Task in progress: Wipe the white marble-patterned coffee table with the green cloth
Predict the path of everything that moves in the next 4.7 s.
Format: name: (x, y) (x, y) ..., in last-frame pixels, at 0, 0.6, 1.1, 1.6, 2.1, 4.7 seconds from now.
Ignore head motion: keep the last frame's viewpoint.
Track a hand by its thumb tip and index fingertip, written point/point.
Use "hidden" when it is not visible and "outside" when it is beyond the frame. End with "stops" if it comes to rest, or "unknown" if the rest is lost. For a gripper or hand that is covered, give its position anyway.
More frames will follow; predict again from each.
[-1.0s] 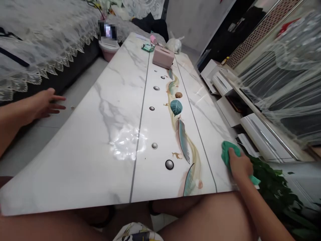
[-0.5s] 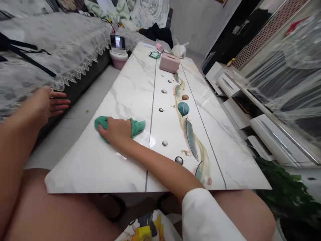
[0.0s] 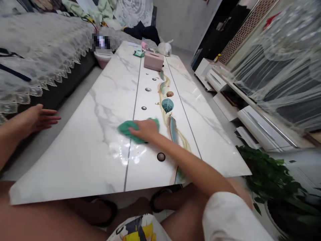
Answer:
green cleaning cloth: (134, 130) (208, 137) (78, 141) (205, 127) (210, 132) (221, 136)
left hand: (53, 109)/(60, 115) (40, 104)/(50, 108) (18, 104)/(32, 108) (21, 107)/(34, 109) (18, 104)/(36, 107) (21, 93)/(51, 99)
right hand: (130, 129)/(137, 128) (201, 126)/(201, 131) (47, 145)/(69, 141) (203, 122)/(207, 125) (206, 127)/(210, 130) (224, 135)/(229, 138)

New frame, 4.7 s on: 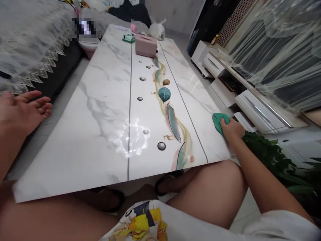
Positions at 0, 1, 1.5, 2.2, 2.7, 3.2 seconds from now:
green cleaning cloth: (221, 123) (103, 145) (230, 133) (152, 157) (39, 197) (210, 143)
left hand: (0, 89)/(37, 94) outside outside/(19, 89) outside outside (5, 97)/(21, 95)
right hand: (224, 120)/(229, 124) (97, 142)/(109, 139) (227, 128)/(233, 129) (141, 154)/(146, 156) outside/(26, 193) (209, 134)/(212, 139)

